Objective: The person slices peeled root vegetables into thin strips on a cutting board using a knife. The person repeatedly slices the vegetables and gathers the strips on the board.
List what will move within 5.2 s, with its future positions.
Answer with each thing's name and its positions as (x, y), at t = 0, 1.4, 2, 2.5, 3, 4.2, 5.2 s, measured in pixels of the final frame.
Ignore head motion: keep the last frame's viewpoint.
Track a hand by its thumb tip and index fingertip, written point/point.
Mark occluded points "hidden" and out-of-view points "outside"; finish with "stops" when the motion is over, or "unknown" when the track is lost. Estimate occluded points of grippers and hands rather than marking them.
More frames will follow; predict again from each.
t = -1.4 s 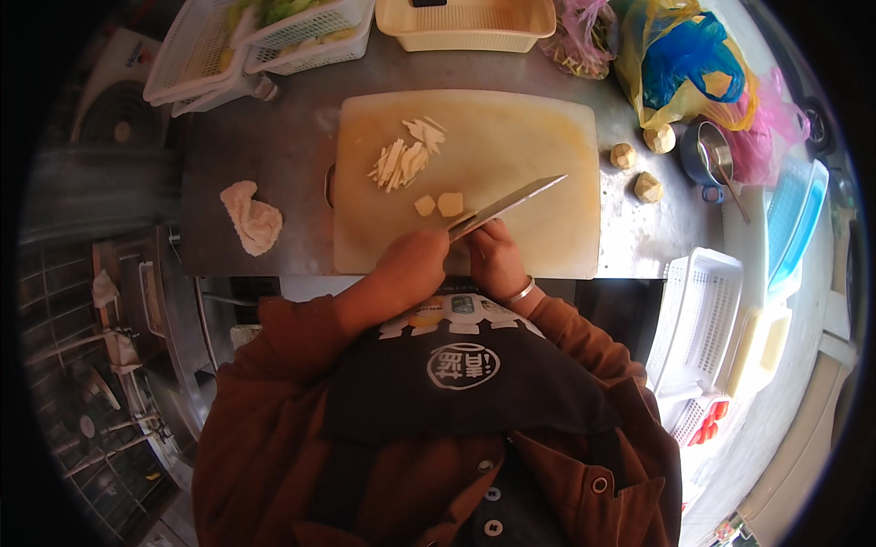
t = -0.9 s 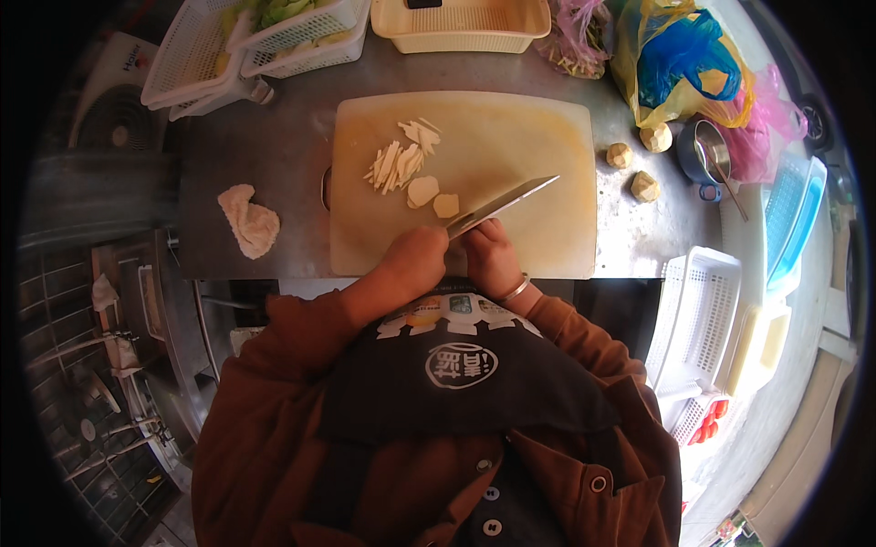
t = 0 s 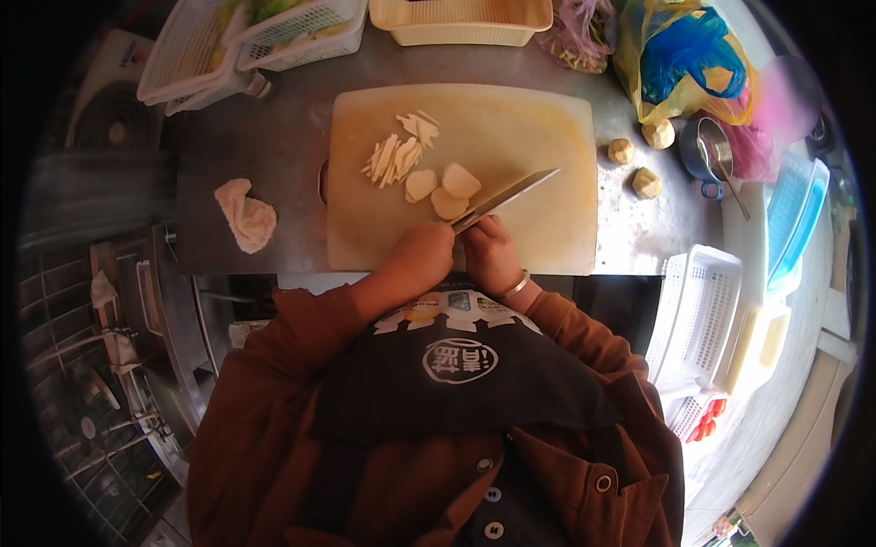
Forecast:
steel cleaver: (498, 201) (493, 209) (494, 209) (496, 205) (500, 206) (499, 187) (462, 173)
half-round vegetable slice: hidden hidden (495, 188) (495, 188) (495, 188) (495, 188) (455, 156)
left hand: (436, 249)/(437, 247) (433, 255)/(421, 257) (436, 253)/(424, 252) (447, 246)/(436, 244) (434, 258)/(434, 251) (447, 229)/(438, 228) (411, 237)/(398, 238)
right hand: (465, 242)/(463, 238) (472, 241)/(463, 237) (473, 244)/(467, 242) (471, 246)/(465, 241) (473, 249)/(463, 238) (464, 241)/(463, 236) (496, 211)/(496, 205)

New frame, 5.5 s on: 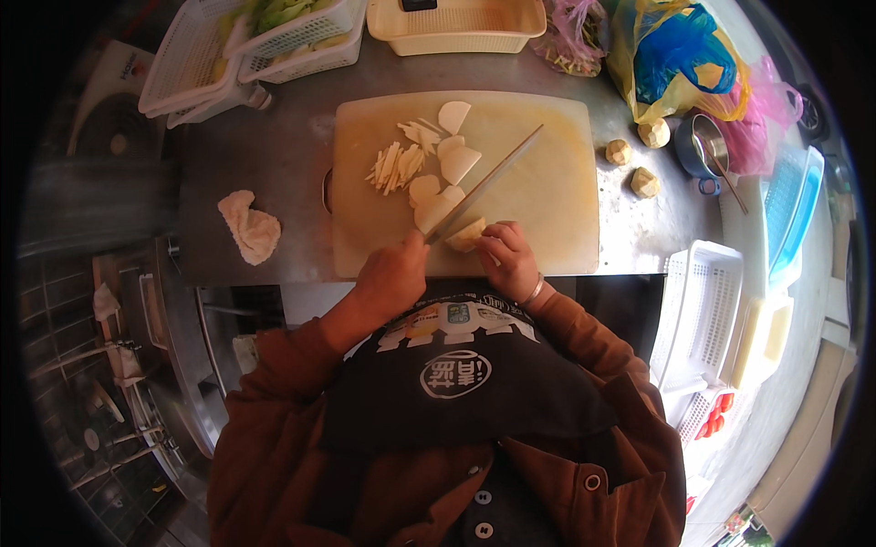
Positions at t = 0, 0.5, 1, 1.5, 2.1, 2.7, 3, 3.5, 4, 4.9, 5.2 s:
steel cleaver: (479, 189) (488, 219) (496, 208) (502, 208) (502, 211) (493, 205) (488, 209) (482, 171) (484, 143) (474, 120) (472, 111)
peeled root vegetable chunk: (467, 235) (461, 237) (469, 232) (471, 231) (469, 233) (431, 141) stops
left hand: (428, 252)/(414, 253) (423, 272)/(411, 272) (445, 250)/(434, 249) (449, 252)/(440, 251) (443, 256)/(430, 256) (440, 246)/(427, 248) (435, 246)/(425, 244) (424, 197)/(419, 192) (420, 166)/(416, 168) (404, 153)/(392, 147) (395, 139)/(381, 136)
right hand: (485, 246)/(482, 240) (475, 248)/(465, 240) (478, 255)/(465, 242) (477, 249)/(467, 243) (479, 252)/(468, 245) (546, 237)/(546, 225) (567, 245)/(567, 226) (553, 240)/(557, 206) (540, 217)/(545, 186) (541, 203)/(544, 174) (535, 196)/(538, 166)

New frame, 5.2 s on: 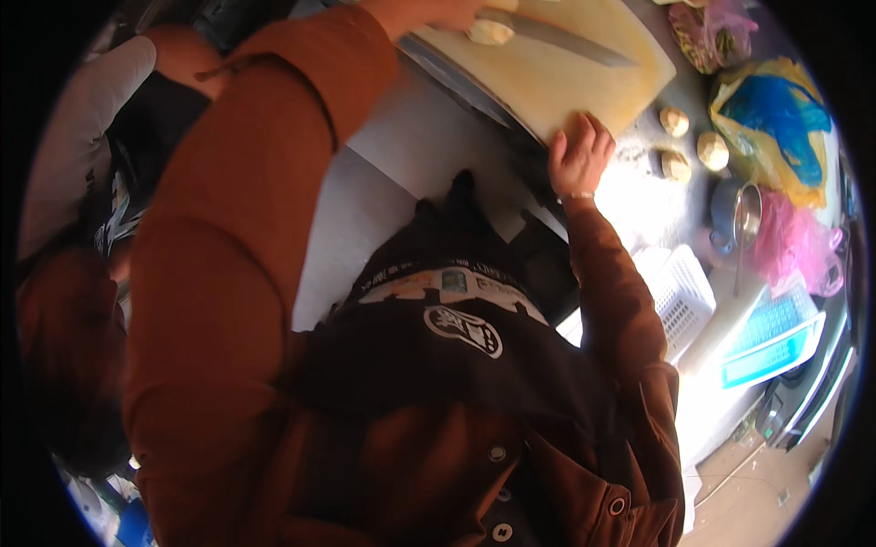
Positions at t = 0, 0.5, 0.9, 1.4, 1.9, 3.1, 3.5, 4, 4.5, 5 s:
steel cleaver: (547, 34) (541, 31) (536, 29) (528, 31) (533, 34) (565, 38) (551, 38) (559, 34) (575, 59) (580, 45)
left hand: (458, 24)/(453, 15) (442, 22)/(442, 12) (440, 21)/(437, 12) (439, 20)/(442, 19) (445, 34)/(447, 30) (496, 40)/(503, 34) (481, 38)/(487, 32) (495, 35)/(502, 30) (517, 64)/(522, 59) (506, 54)/(514, 48)
right hand: (558, 132)/(580, 113) (550, 128)/(574, 111) (552, 127)/(573, 109) (552, 131)/(574, 112) (478, 167)/(476, 146) (428, 200)/(419, 180) (429, 183)/(426, 161) (453, 132)/(455, 117) (448, 70)/(457, 65) (443, 48)/(446, 41)

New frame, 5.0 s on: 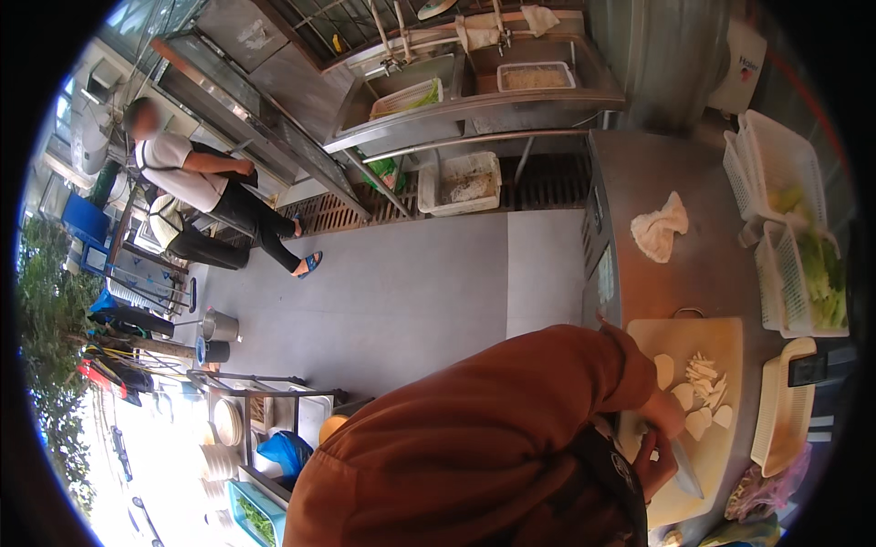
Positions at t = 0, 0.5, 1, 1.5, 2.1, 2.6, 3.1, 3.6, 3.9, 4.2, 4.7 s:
steel cleaver: (683, 466) (687, 457) (669, 446) (698, 446) (705, 442) (707, 452) (704, 446) stops
peeled root vegetable chunk: (657, 432) (657, 432) (657, 432) (657, 432) (674, 429) (675, 424) stops
left hand: (650, 434)/(656, 431) (658, 425)/(663, 422) (645, 431)/(664, 429) (675, 421)/(673, 411) (674, 414)/(673, 407) (676, 414)/(675, 405) (673, 411)/(675, 402) (676, 410)/(676, 402) (675, 410)/(679, 404) (679, 414)/(680, 407) (672, 412)/(671, 405)
right hand: (652, 434)/(656, 428) (657, 430)/(659, 425) (686, 484)/(700, 480) (663, 458)/(678, 458) (664, 442)/(677, 432) (663, 441)/(677, 430) (662, 439)/(678, 429) (669, 434)/(683, 423) (670, 436)/(680, 429) (668, 436)/(677, 430) (663, 437)/(675, 428)

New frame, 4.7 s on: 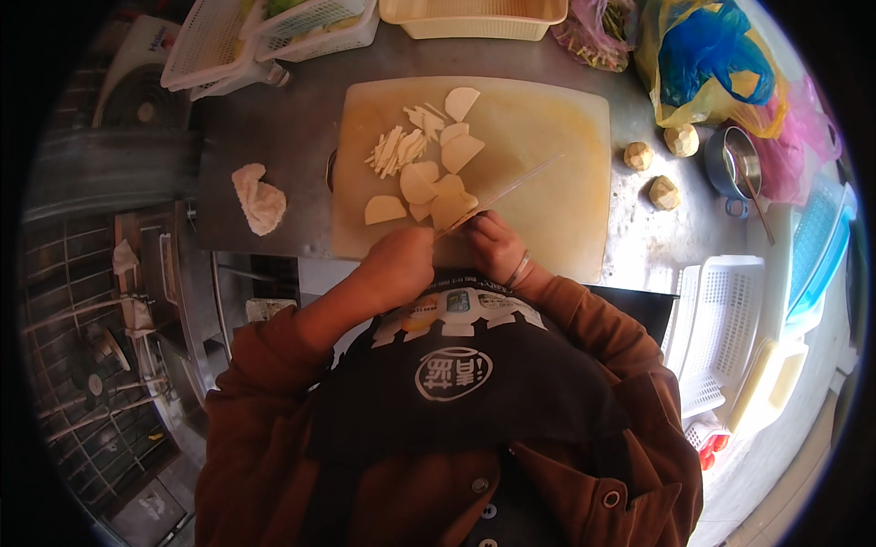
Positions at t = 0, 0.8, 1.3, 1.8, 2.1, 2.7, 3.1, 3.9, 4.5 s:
steel cleaver: (490, 202) (502, 200) (498, 202) (498, 193) (498, 196) (496, 191) (505, 187) (492, 194) (496, 193)
left hand: (427, 253)/(424, 249) (431, 252)/(431, 243) (430, 258)/(427, 258) (447, 245)/(440, 245) (438, 249)/(434, 244) (430, 250)/(432, 239) (449, 244)/(446, 235) (430, 251)/(439, 238) (438, 249)/(432, 246)

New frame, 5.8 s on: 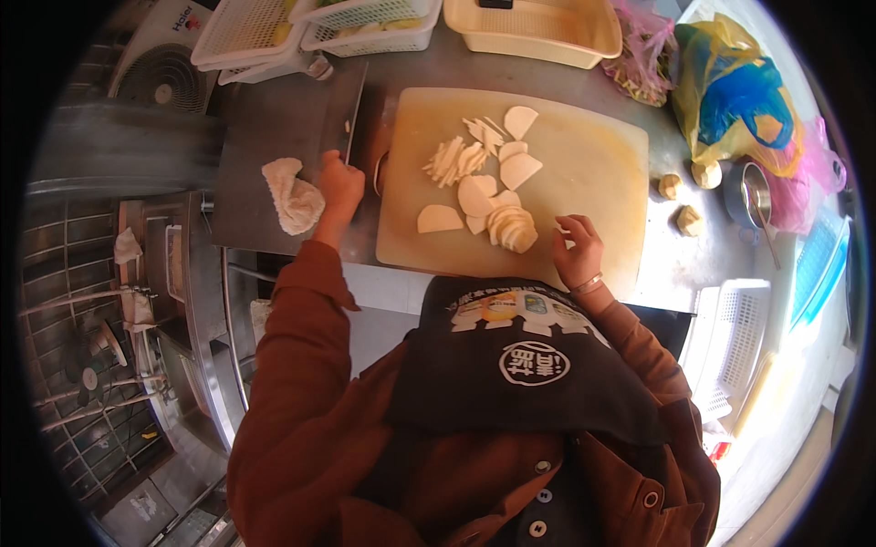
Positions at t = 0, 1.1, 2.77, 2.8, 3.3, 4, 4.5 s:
peeled root vegetable chunk: (521, 238) (521, 238) (521, 238) (521, 238) (521, 238) (499, 221) hidden
half-round vegetable slice: (439, 219) (439, 219) (428, 203) (430, 201) (453, 171) hidden hidden
left hand: (346, 165)/(334, 151) (516, 116)/(509, 110) (430, 206)/(431, 198) (429, 203)/(432, 198) (458, 199)/(459, 190) (455, 198)/(467, 179) (444, 185)/(450, 169)
right hand: (557, 230)/(558, 218) (515, 178)/(527, 160) (475, 192)/(480, 184) (477, 190)/(481, 184) (460, 180)/(464, 175) (492, 217)/(499, 193) (477, 209)/(490, 197)

